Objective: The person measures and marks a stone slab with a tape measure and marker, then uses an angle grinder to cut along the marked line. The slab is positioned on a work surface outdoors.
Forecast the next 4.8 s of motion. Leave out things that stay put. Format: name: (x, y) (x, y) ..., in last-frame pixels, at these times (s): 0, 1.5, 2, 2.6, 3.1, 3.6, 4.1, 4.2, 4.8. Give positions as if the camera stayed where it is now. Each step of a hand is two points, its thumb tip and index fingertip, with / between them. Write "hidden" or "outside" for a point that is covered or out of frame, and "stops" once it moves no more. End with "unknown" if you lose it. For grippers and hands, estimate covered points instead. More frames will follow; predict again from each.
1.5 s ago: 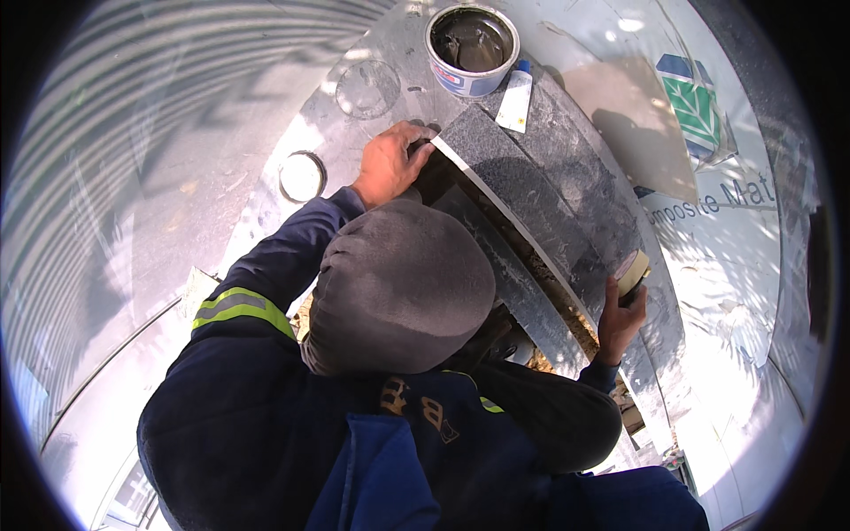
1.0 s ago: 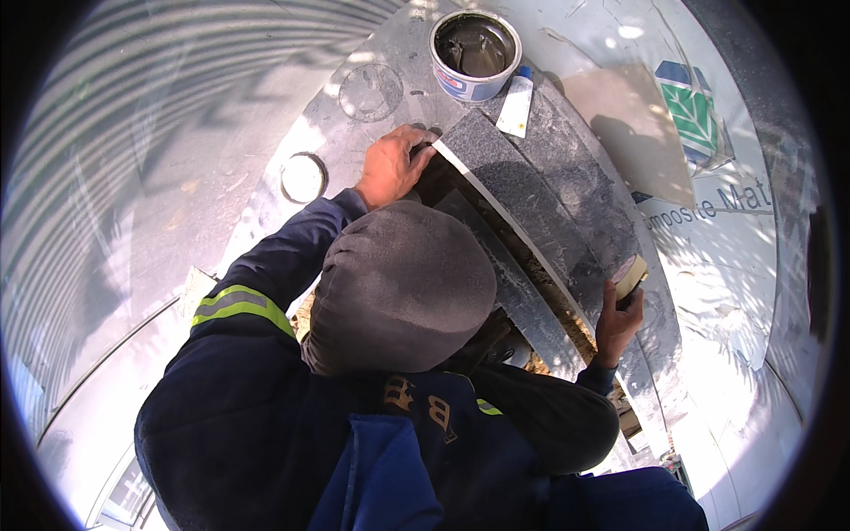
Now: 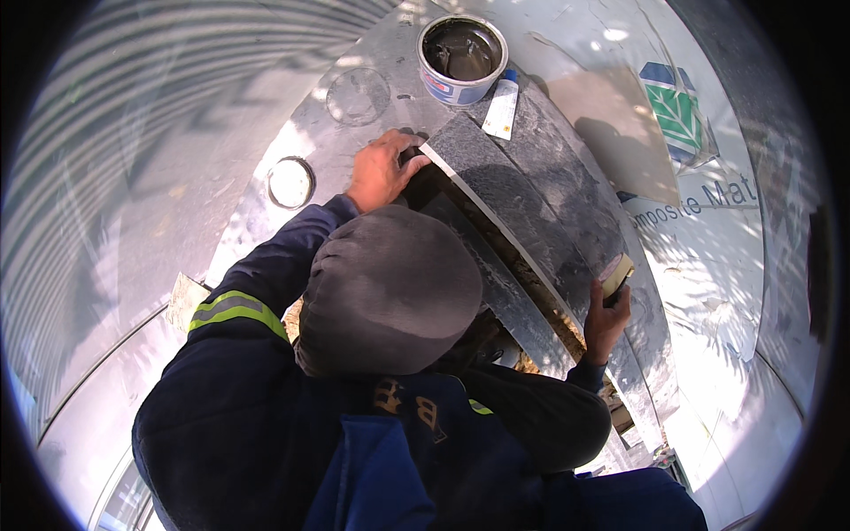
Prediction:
roll of masking tape: (616, 275) (601, 283) (603, 284) (603, 285) (604, 285) (606, 287) (603, 281) (605, 286) (585, 260)
black pencil: hidden (565, 282) (566, 283) (565, 285) (571, 283) (574, 284) (569, 278) (571, 283) (544, 255)
left hand: (426, 160)/(418, 144) (459, 198)/(512, 158) (462, 195)/(513, 156) (462, 195)/(513, 156) (402, 172)/(410, 138) (381, 195)/(385, 170) (375, 191)/(379, 167) (375, 187)/(380, 163) (374, 163)/(378, 144)
right hand: (597, 280)/(606, 285) (569, 288)/(581, 266) (571, 284)/(585, 261) (570, 283)/(584, 262) (572, 282)/(585, 261) (575, 283)/(588, 261) (571, 281)/(584, 259) (571, 281)/(584, 259) (558, 278)/(563, 270)

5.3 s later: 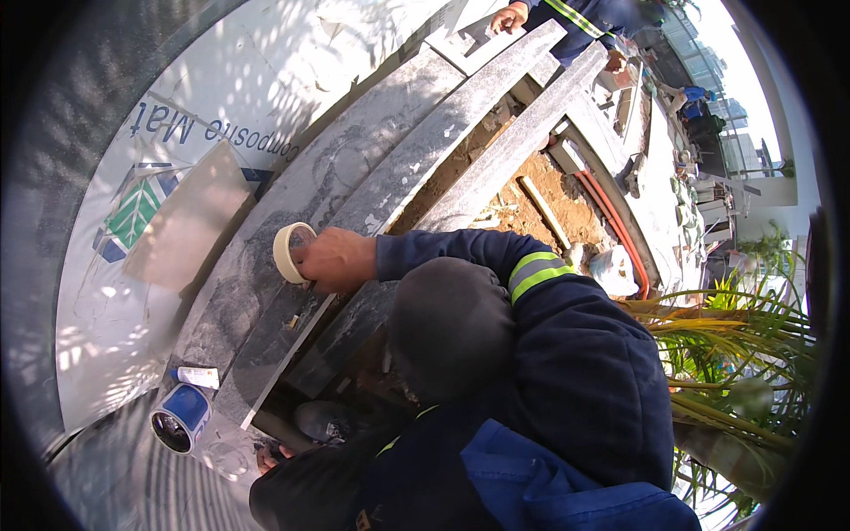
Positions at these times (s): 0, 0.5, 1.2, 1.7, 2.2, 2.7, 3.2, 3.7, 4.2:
roll of masking tape: (295, 252) (483, 47) (488, 75) (457, 100) (413, 160) (462, 123) (570, 87) stops
black pencil: (300, 309) (449, 62) (467, 82) (420, 123) (430, 135) (440, 149) (551, 80) (522, 73) (513, 59)
metal try square: (454, 56) (454, 56) (463, 71) (470, 95) (451, 110) (388, 161) (382, 168) (370, 176) (368, 177)
left hand: (266, 445)/(252, 444) (273, 464)/(260, 464) (244, 478)/(233, 476) (129, 450)/(118, 436) (384, 222)/(382, 185) (362, 246)/(358, 219) (359, 248)/(353, 221) stops
right hand: (321, 277)/(314, 270) (455, 73)/(464, 73) (460, 97)/(483, 91) (437, 133)/(447, 123) (423, 202)/(419, 186) (448, 148)/(456, 137) (550, 90)/(554, 88) (528, 83)/(530, 72) (510, 66)/(519, 58)

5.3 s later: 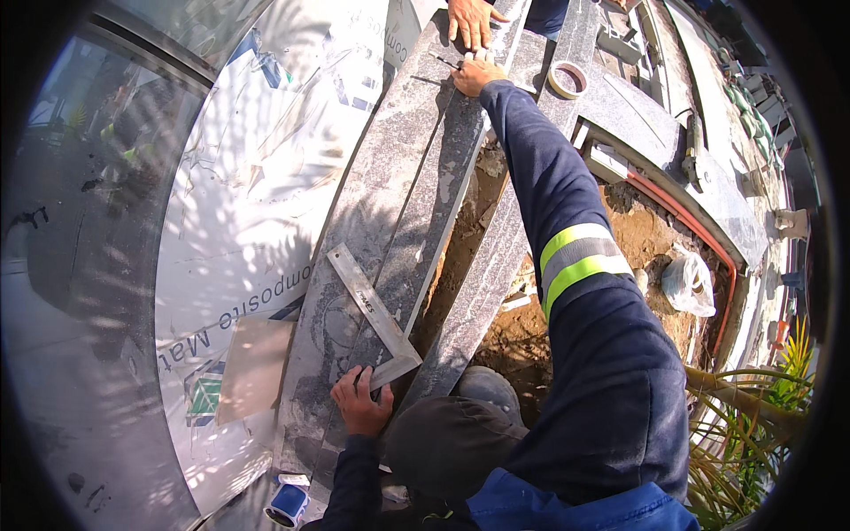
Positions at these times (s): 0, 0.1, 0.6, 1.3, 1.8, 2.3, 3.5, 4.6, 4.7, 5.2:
black pencil: (448, 64) (424, 88) (378, 148) (424, 286) (420, 270) (409, 315) (393, 326) (440, 287) (502, 253) (518, 249)
metal try square: (373, 309) (370, 308) (371, 307) (380, 299) (391, 273) (380, 303) (371, 308) (374, 321) (368, 317) (368, 317)
left hand: (382, 386)/(366, 370) (383, 385)/(367, 369) (384, 384)/(368, 368) (401, 363)/(380, 347) (396, 358)/(387, 344) (397, 374)/(369, 352) (390, 375)/(370, 356) (403, 390)/(391, 379) (425, 405)/(423, 393) (418, 401)/(416, 390)
right hand: (447, 75)/(455, 61) (441, 90)/(426, 72) (397, 147)/(368, 127) (420, 305)/(431, 283) (416, 300)/(429, 282) (405, 337)/(415, 294) (399, 348)/(401, 342) (428, 313)/(445, 286) (475, 273)/(488, 267) (504, 261)/(514, 255)

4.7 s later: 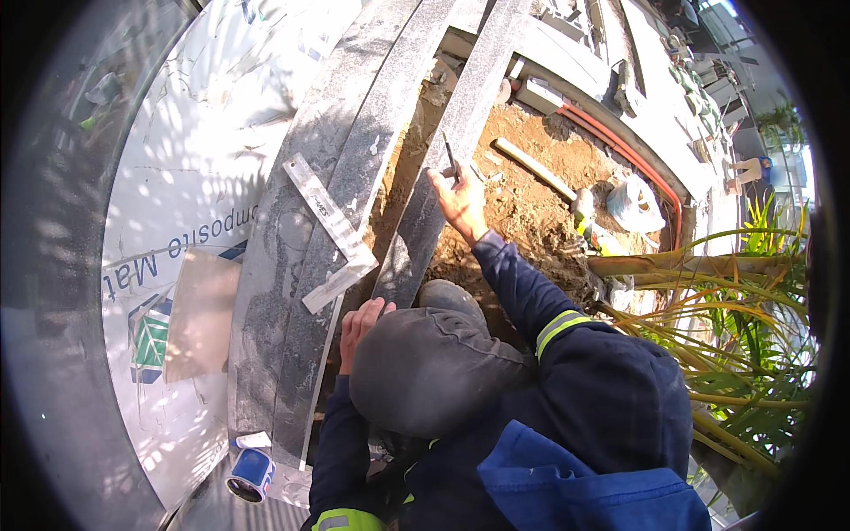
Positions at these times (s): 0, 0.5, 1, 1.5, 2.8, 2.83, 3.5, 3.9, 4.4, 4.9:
black pencil: (452, 157) (467, 162) (423, 134) (332, 165) (349, 180) (349, 183) (355, 134) (486, 109) (578, 64) (577, 44)
left hand: (388, 321)/(385, 303) (379, 328)/(376, 315) (388, 335)/(379, 321) (308, 377)/(288, 355) (271, 298)/(243, 283) (270, 299)/(243, 285) (257, 320)/(233, 305) (270, 281)/(243, 276) (266, 294)/(247, 282) (265, 291)/(247, 279)
right hand: (426, 176)/(439, 173) (453, 174)/(463, 172) (412, 165)/(424, 145) (356, 192)/(347, 144) (399, 184)/(360, 137) (397, 186)/(358, 138) (376, 160)/(361, 134) (485, 144)/(479, 133) (568, 83)/(568, 84) (564, 64)/(571, 55)

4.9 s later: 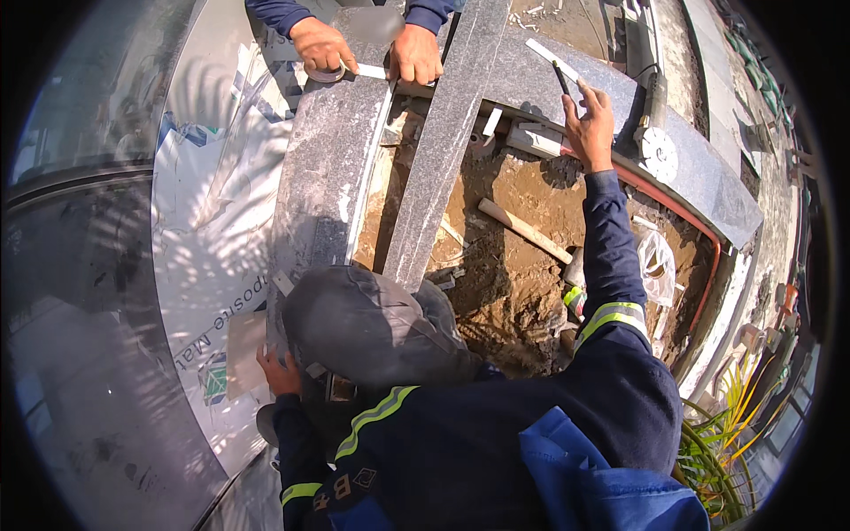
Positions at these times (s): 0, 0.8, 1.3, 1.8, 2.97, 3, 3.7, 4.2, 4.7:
black pencil: (563, 82) (549, 92) (549, 92) (549, 92) (549, 92) (549, 92) (550, 77) (548, 75) (513, 52)
metal try square: (284, 284) (284, 284) (284, 284) (284, 284) (279, 303) (275, 303) (361, 82) (357, 78) (352, 81)
left hand: (286, 356)/(273, 347) (300, 340)/(288, 330) (298, 337)/(285, 327) (306, 348)/(293, 338) (339, 368)/(326, 352) (336, 364)/(323, 349) (409, 115)/(386, 103) (408, 105)/(379, 91) (401, 116)/(382, 94)
right hand: (557, 99)/(568, 83) (477, 173)/(486, 152) (439, 141)/(443, 121) (444, 159)/(452, 140) (484, 142)/(494, 122) (501, 128)/(512, 111) (558, 96)/(563, 92) (559, 97)/(564, 93) (521, 79)/(526, 80)

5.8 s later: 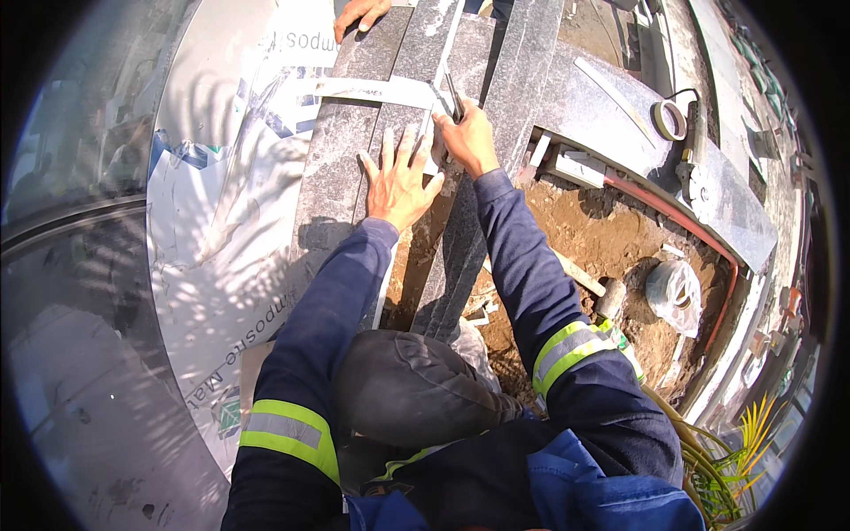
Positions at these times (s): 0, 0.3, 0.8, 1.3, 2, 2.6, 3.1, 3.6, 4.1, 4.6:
black pencil: (454, 96) (456, 93) (465, 92) (470, 37) (429, 47) (473, 75) (568, 119) (492, 259) (462, 227) hidden
metal try square: (392, 93) (392, 91) (390, 92) (393, 90) (388, 91) (395, 90) (474, 70) (472, 274) (471, 254) (462, 254)
right hand: (439, 116)/(451, 101) (439, 115)/(450, 102) (448, 114)/(461, 103) (457, 46)/(459, 66) (408, 62)/(425, 70) (465, 95)/(480, 95) (535, 139)/(536, 139) (501, 266)/(512, 258) (474, 241)/(469, 219) (474, 245)/(465, 220)

